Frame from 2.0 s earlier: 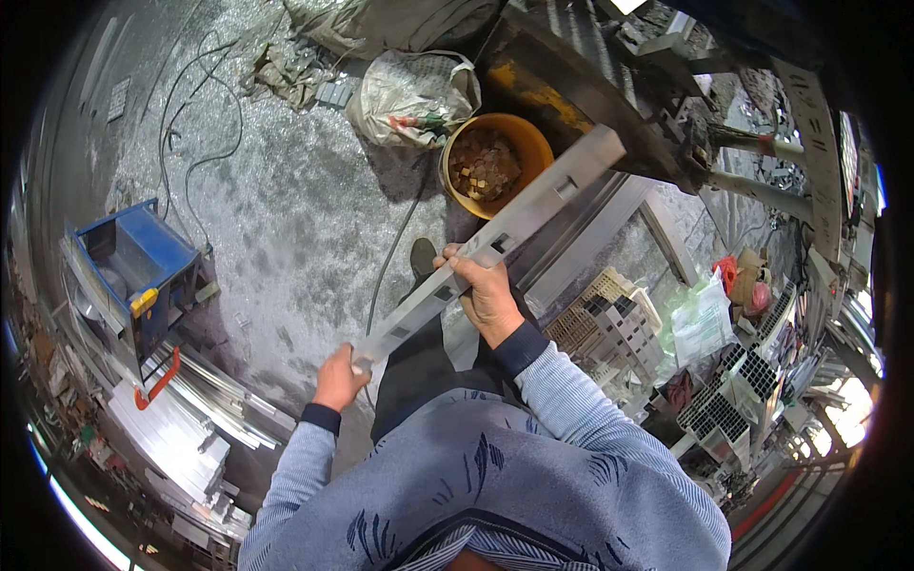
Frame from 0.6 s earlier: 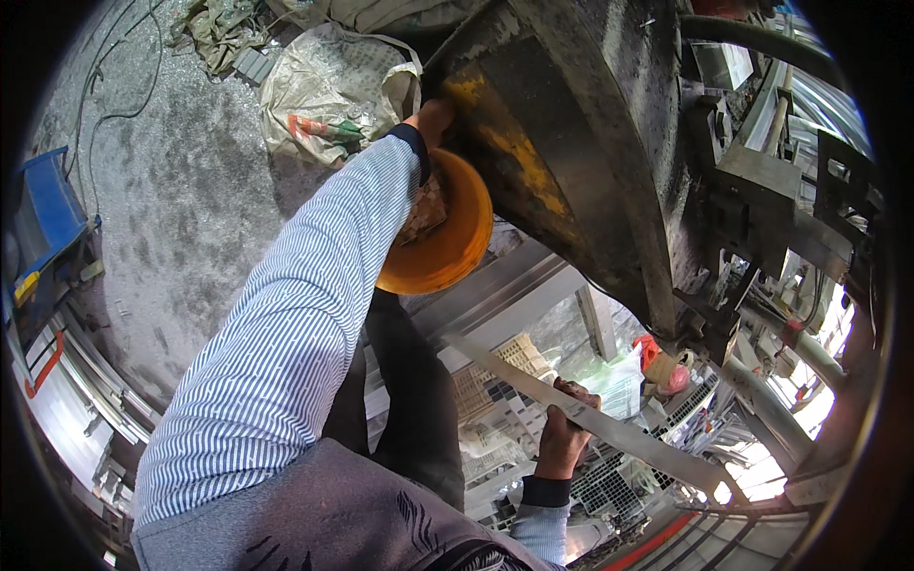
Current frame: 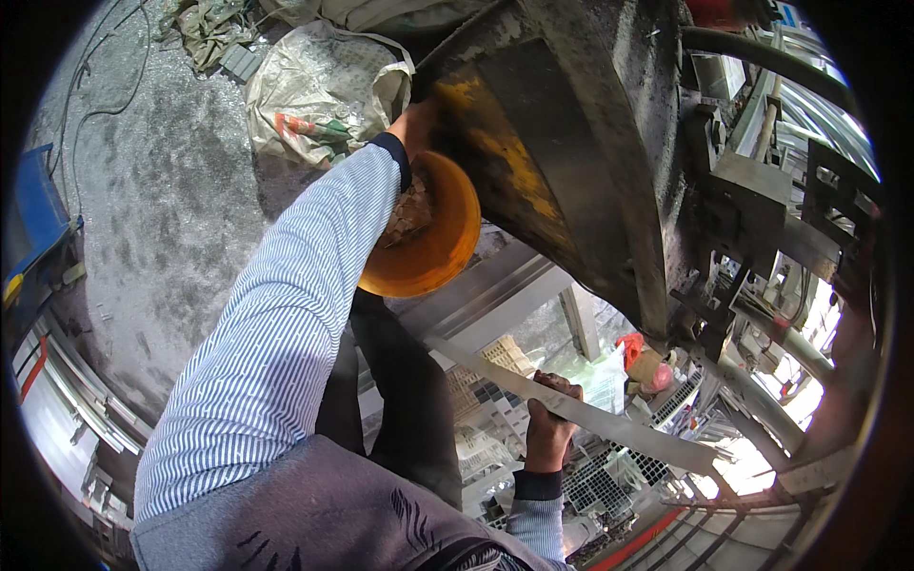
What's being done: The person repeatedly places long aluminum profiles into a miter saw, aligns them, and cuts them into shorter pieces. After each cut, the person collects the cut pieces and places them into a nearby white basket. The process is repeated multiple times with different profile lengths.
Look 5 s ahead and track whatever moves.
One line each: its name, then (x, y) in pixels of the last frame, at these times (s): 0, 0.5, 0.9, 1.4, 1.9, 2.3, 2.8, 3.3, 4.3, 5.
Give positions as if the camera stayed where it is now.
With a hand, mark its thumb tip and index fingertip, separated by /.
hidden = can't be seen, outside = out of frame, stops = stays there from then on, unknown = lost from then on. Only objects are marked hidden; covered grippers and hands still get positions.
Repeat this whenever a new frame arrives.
long aluminum tube with square holes: (574, 410) (619, 494) outside outside (534, 497) (542, 470) (536, 459) (527, 447) stops
left hand: (440, 109)/(455, 108) (417, 316)/(432, 259) (321, 473)/(330, 445) (394, 482)/(424, 454) (252, 362)/(255, 323) (207, 390)/(203, 364) (231, 401)/(225, 378) (299, 417)/(294, 392) (543, 4)/outside (406, 270)/(401, 299)
right hand: (533, 404)/(548, 386) (556, 420)/(570, 405) (528, 485)/(530, 469) (444, 460)/(444, 454) (476, 425)/(474, 422) (492, 403)/(485, 403) (476, 398)/(472, 396) (433, 384)/(437, 379) (438, 415)/(444, 396) (500, 293)/(491, 225)

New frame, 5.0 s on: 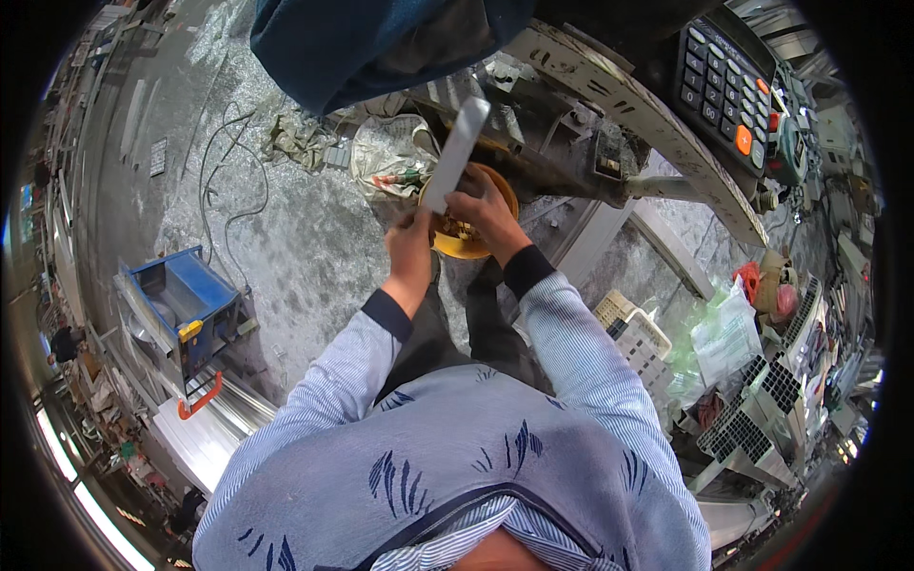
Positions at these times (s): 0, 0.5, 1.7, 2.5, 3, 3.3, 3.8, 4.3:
short aluminum profile piece: (456, 154) (541, 201) (511, 165) (522, 131) (528, 120) (528, 120) hidden hidden
teal tape measure: (785, 148) (785, 148) (785, 148) (785, 148) (785, 148) (760, 130) (576, 367) (463, 435)
black calculator with orange keys: (725, 94) (725, 94) (725, 94) (725, 94) (725, 94) (725, 94) (665, 27) outside
left hand: (426, 206)/(431, 220) (506, 196)/(492, 175) (506, 216)/(489, 172) (520, 164)/(503, 113) (508, 190)/(502, 141) (499, 224)/(501, 205) outside outside
right hand: (455, 196)/(459, 177) (517, 229)/(538, 198) (512, 162)/(512, 154) (558, 265)/(563, 250) (772, 180)/(800, 139) (748, 144)/(756, 82) (584, 352)/(584, 346) (484, 432)/(477, 429)

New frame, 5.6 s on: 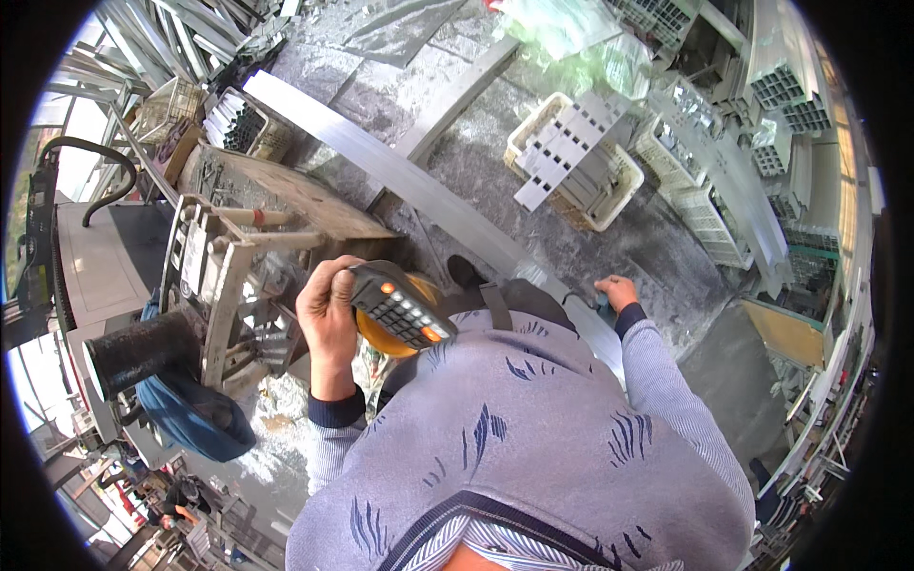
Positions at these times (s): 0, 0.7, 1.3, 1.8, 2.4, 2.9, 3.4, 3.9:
teal tape measure: (606, 307) (597, 217) (533, 56) (555, 61) outside outside outside outside
black calculator with orange keys: (400, 305) (395, 152) (371, 6) outside outside outside outside outside
left hand: (348, 270)/(356, 264) (338, 128)/(345, 124) outside outside outside outside outside outside
right hand: (597, 284)/(599, 288) (587, 192)/(587, 199) (531, 43)/(528, 50) (558, 49)/(552, 52) outside outside outside outside

